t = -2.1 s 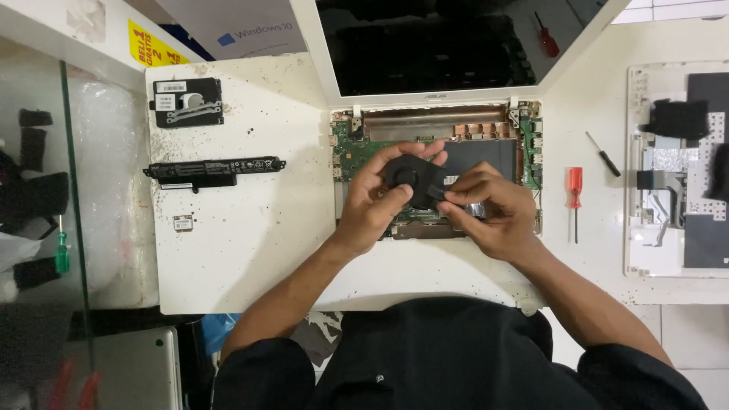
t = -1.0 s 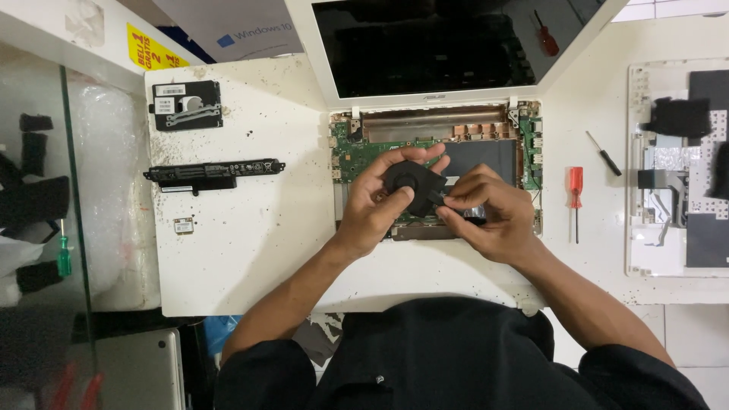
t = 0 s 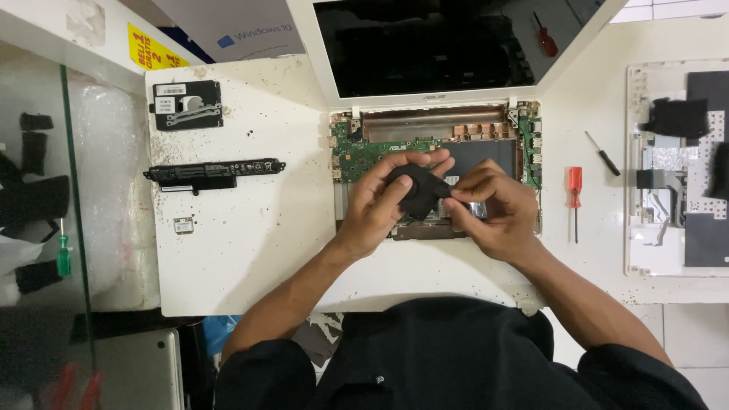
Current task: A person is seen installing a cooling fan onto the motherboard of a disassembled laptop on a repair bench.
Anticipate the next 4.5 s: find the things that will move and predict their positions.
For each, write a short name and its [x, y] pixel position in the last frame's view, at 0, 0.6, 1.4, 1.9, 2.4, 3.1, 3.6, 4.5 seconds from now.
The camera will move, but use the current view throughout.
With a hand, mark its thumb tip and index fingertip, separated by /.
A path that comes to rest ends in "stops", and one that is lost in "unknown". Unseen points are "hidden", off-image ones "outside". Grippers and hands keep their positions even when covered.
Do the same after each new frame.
black laptop cooling fan: [416, 190] [413, 189] [413, 188] [411, 188] [410, 188] [407, 183] stops
small black brush: [457, 195] [457, 191] [452, 193] [448, 213] [447, 203] [461, 193] [459, 183] [440, 193]
left hand: [409, 178]/[429, 154] [411, 183]/[427, 154] [407, 179]/[424, 155] [401, 180]/[416, 158] [400, 178]/[414, 161] [394, 180]/[409, 153] [392, 174]/[403, 149] [392, 174]/[403, 148]
right hand: [444, 198]/[454, 197] [450, 194]/[461, 196] [441, 198]/[453, 198] [432, 216]/[441, 215] [436, 204]/[444, 202] [455, 199]/[456, 188] [460, 187]/[461, 147] [434, 206]/[439, 190]

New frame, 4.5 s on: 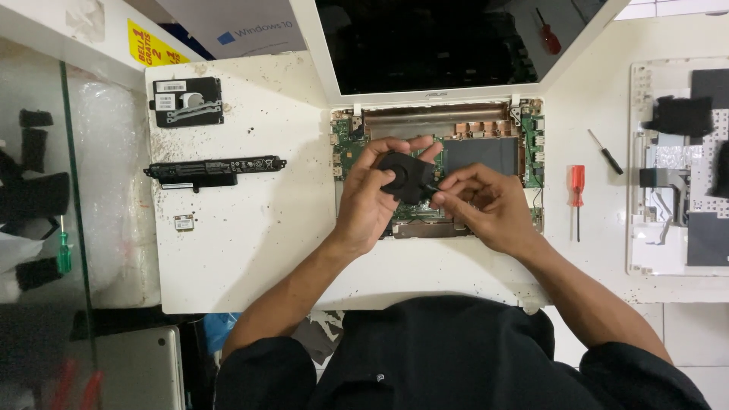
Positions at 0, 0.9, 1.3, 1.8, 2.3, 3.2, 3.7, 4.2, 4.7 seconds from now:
small black brush: [442, 191] [446, 195] [448, 196] [448, 196] [446, 195] [450, 195] [455, 189] [455, 191] [493, 172]
left hand: [393, 171]/[405, 146] [398, 176]/[407, 157] [400, 179]/[410, 158] [402, 179]/[413, 160] [400, 174]/[407, 159] [399, 182]/[405, 162] [404, 179]/[411, 159] [406, 187]/[413, 154] [406, 177]/[417, 149]
right hand: [436, 204]/[441, 188] [434, 195]/[431, 185] [433, 197]/[433, 188] [437, 195]/[433, 187] [436, 195]/[432, 187] [438, 196]/[435, 188] [450, 189]/[450, 180] [445, 194]/[445, 184] [484, 176]/[486, 164]

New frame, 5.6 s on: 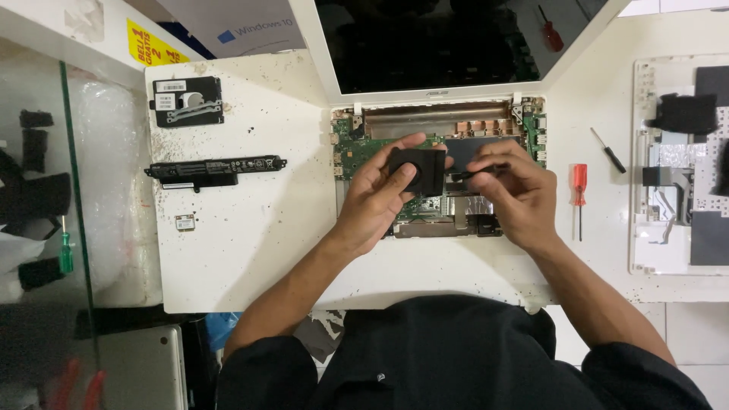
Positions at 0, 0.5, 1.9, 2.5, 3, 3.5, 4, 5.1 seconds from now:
black laptop cooling fan: [417, 172] [419, 173] [432, 181] [433, 181] [428, 176] [419, 168] [417, 171] [429, 186]
small black brush: [476, 172] [469, 180] [480, 182] [483, 181] [473, 200] [483, 172] [465, 193] [472, 195]
left hand: [411, 170]/[422, 135] [414, 169]/[429, 138] [427, 177]/[443, 146] [429, 177]/[445, 146] [422, 171]/[438, 141] [409, 161]/[421, 136] [406, 159]/[406, 149] [434, 171]/[406, 188]
right hand: [475, 173]/[470, 165] [454, 185]/[451, 175] [460, 175]/[469, 176] [466, 173]/[473, 176] [449, 190]/[460, 192] [474, 171]/[478, 168] [464, 197]/[460, 193] [454, 192]/[457, 188]

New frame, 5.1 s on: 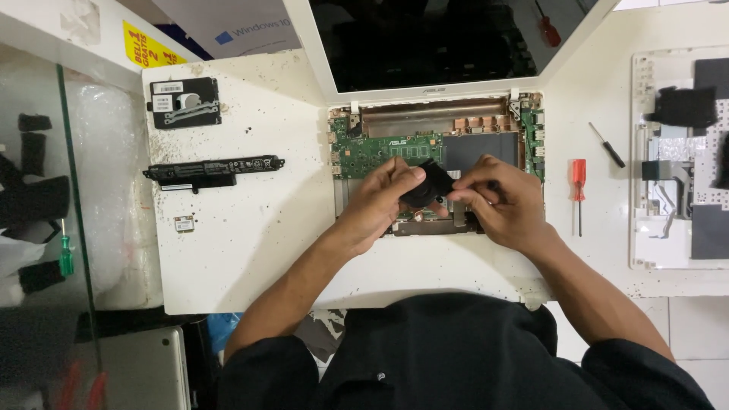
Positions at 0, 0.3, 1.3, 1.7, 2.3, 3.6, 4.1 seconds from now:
small black brush: [470, 192] [472, 204] [470, 188] [470, 188] [470, 193] [470, 212] [468, 213]
right hand: [452, 190]/[455, 185] [447, 196]/[449, 196] [444, 195]/[447, 190] [447, 198]/[449, 194] [447, 204]/[450, 199] [444, 197]/[451, 197] [444, 200]/[443, 205]

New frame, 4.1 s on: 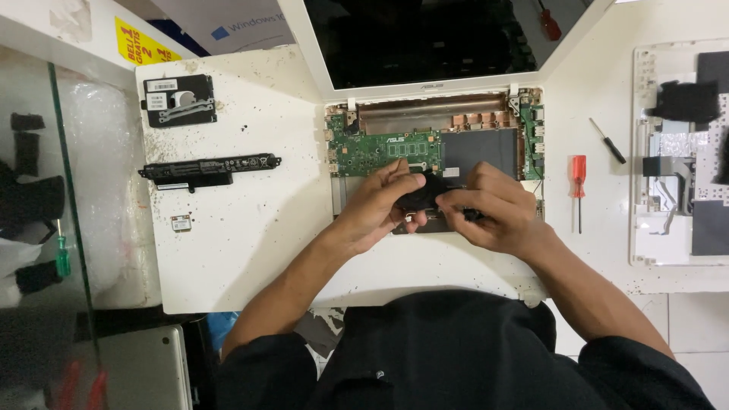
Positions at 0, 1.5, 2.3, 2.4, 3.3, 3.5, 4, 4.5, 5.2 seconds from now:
black laptop cooling fan: [421, 192] [422, 200] [422, 207] stops
small black brush: [467, 212] [479, 186] [477, 205] [477, 205] [474, 192] [475, 192] [474, 194] [473, 194] [471, 189]
left hand: [425, 177]/[409, 189] [444, 204]/[426, 209] [444, 207]/[425, 216] [443, 207]/[424, 216] [446, 209]/[426, 212] [444, 208]/[425, 211] [448, 211]/[426, 213] stops
right hand: [442, 199]/[441, 204] [460, 186]/[454, 179] [462, 199]/[447, 196] [461, 198]/[447, 198] [446, 204]/[451, 209] [445, 203]/[450, 209] [445, 207]/[451, 210] [445, 207]/[450, 213] [451, 201]/[451, 208]

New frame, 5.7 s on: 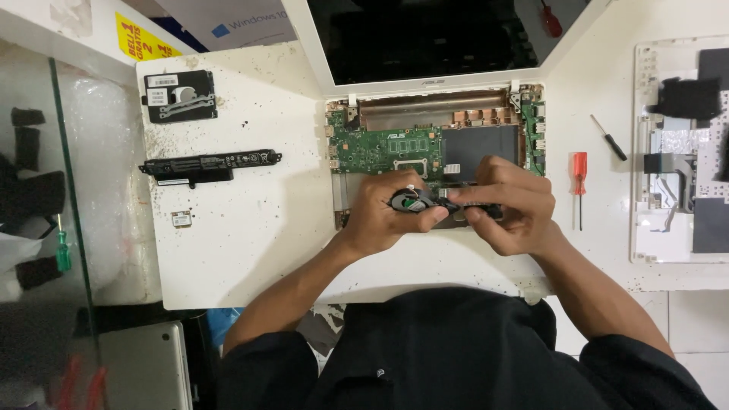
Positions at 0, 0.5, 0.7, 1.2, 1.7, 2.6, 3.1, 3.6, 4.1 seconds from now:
small black brush: [478, 208] [478, 209] [478, 207] [473, 198] [473, 199] [474, 210] [475, 211] [477, 216] [494, 192]
right hand: [463, 205]/[451, 197] [461, 206]/[449, 198] [458, 204]/[449, 194] [452, 200]/[454, 204] [451, 200]/[454, 208] [451, 205]/[449, 201] [454, 208]/[453, 204] [454, 213]/[451, 212] [500, 201]/[460, 190]

